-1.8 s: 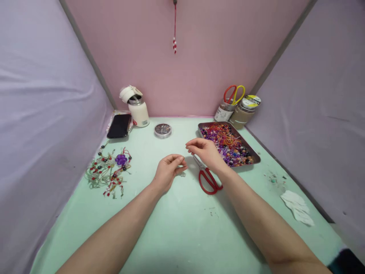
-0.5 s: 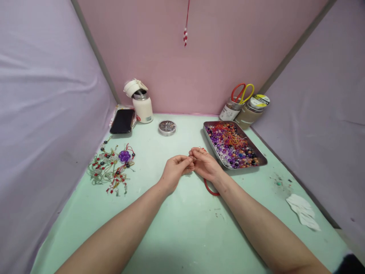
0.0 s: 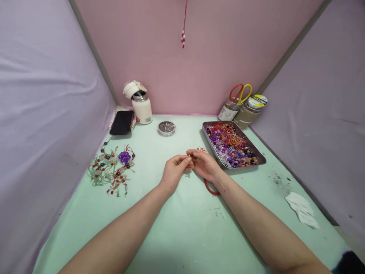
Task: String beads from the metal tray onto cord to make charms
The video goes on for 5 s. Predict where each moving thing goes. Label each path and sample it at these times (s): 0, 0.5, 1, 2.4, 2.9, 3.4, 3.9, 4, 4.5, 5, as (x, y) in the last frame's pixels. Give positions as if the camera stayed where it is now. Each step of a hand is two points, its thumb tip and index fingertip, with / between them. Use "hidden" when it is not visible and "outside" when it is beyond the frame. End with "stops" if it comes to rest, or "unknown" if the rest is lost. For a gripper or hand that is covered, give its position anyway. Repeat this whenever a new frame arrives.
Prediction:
clear cord with small pale beads: (189, 161) (188, 164) (188, 164) (194, 164) (193, 163) (194, 165) stops
right hand: (193, 155)/(190, 152) (192, 155)/(192, 154) (196, 156)/(195, 156) (202, 159)/(199, 161) (202, 159)/(199, 162) (203, 159)/(200, 162) (203, 160)/(200, 162) (203, 160)/(200, 162) (201, 161)/(200, 159) (199, 162)/(199, 159)

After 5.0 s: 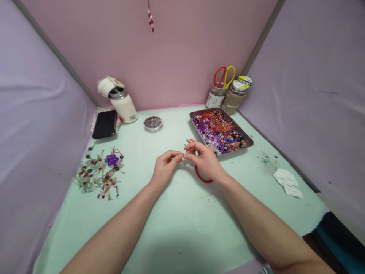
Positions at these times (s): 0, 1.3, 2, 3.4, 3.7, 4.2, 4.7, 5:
clear cord with small pale beads: (183, 158) (180, 156) (173, 163) (182, 158) (183, 158) (175, 161) (179, 158) (180, 157)
left hand: (182, 155)/(183, 156) (178, 151)/(180, 153) (171, 150)/(171, 154) (184, 155)/(184, 155) (183, 155)/(182, 155) (169, 146)/(167, 148) (177, 151)/(176, 152) (178, 152)/(177, 152)
right hand: (185, 154)/(186, 151) (182, 154)/(182, 155) (175, 163)/(174, 167) (183, 153)/(183, 155) (185, 150)/(185, 150) (184, 152)/(184, 159) (183, 152)/(181, 154) (183, 152)/(182, 152)

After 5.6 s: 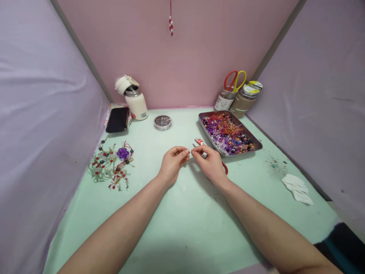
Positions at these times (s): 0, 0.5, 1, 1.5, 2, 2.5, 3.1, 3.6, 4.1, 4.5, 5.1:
clear cord with small pale beads: (190, 155) (190, 156) (190, 156) (188, 155) (182, 162) (183, 163) (182, 164) (182, 163) (191, 157) stops
left hand: (191, 150)/(187, 151) (191, 151)/(188, 151) (193, 152)/(190, 152) (190, 149)/(189, 150) (178, 140)/(176, 143) (171, 140)/(170, 142) (170, 141)/(169, 142) (173, 140)/(172, 142) (194, 148)/(190, 151) (196, 150)/(193, 152) (197, 154)/(195, 151)
right hand: (194, 152)/(192, 154) (194, 153)/(192, 156) (193, 154)/(193, 157) (192, 155)/(189, 157) (187, 162)/(186, 163) (185, 161)/(185, 159) (183, 167)/(184, 164) (184, 166)/(184, 162) (192, 152)/(190, 153) (191, 153)/(190, 156) (194, 150)/(194, 152)

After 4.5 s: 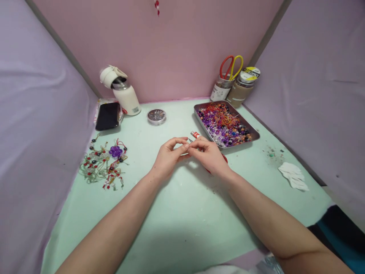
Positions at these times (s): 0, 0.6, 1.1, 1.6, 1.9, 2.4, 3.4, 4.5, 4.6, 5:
clear cord with small pale beads: (187, 151) (188, 154) (189, 152) (185, 150) (176, 157) (176, 157) (188, 147) (185, 152) stops
left hand: (191, 145)/(188, 147) (193, 149)/(190, 146) (193, 148)/(191, 148) (188, 142)/(185, 141) (179, 138)/(176, 137) (178, 137)/(175, 137) (188, 144)/(186, 142) (185, 142)/(183, 144) (186, 143)/(183, 144) (187, 143)/(185, 146)
right hand: (187, 148)/(186, 151) (189, 144)/(189, 147) (191, 143)/(190, 145) (188, 144)/(184, 142) (182, 157)/(178, 149) (179, 162)/(179, 150) (189, 142)/(185, 142) (225, 128)/(221, 132) (225, 130)/(221, 134) (221, 132)/(219, 137)

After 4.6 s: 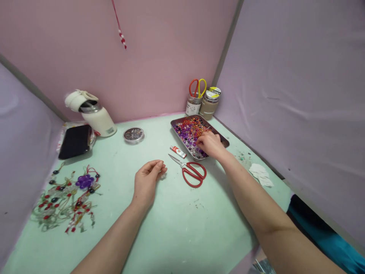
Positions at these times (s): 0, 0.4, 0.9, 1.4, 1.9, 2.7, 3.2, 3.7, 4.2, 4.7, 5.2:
clear cord with small pale beads: (164, 171) (165, 172) (166, 173) (172, 180) (171, 180) (170, 179) (170, 180) (170, 179) (170, 178) (169, 175) (168, 175)
small clear bead: hidden hidden (198, 140) (174, 158) (174, 158) (172, 161) (172, 160) (172, 161) (172, 162) (169, 166) hidden
left hand: (163, 161)/(162, 163) (165, 162)/(164, 164) (166, 162)/(165, 165) (172, 168)/(171, 170) (170, 168)/(171, 170) (171, 168)/(171, 170) (171, 169)/(171, 171) (171, 168)/(171, 170) (172, 169)/(171, 171) (172, 168)/(172, 169) (169, 166)/(168, 168)
right hand: (200, 143)/(198, 146) (198, 145)/(197, 149) (200, 141)/(198, 142) (176, 157)/(177, 156) (177, 158)/(178, 155) (174, 163)/(176, 158) (174, 162)/(176, 158) (174, 162)/(176, 159) (173, 164)/(174, 160) (175, 164)/(171, 156) (199, 141)/(197, 142)

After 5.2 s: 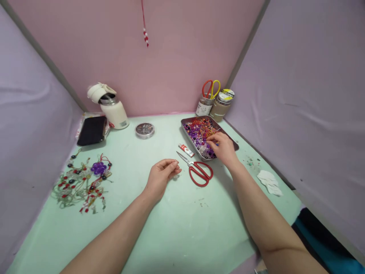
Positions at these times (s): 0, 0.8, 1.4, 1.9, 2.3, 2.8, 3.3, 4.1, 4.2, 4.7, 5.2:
small clear bead: hidden hidden (184, 154) (183, 154) (183, 154) (183, 153) (183, 153) (183, 154) (182, 154) (180, 158) (178, 161)
right hand: (208, 141)/(206, 142) (206, 148)/(204, 151) (186, 156)/(185, 153) (184, 155)/(186, 152) (186, 154)/(188, 151) (185, 154)/(187, 151) (185, 154)/(187, 152) (184, 156)/(185, 152) (184, 157)/(185, 151) (181, 160)/(180, 157) (179, 160)/(180, 162)

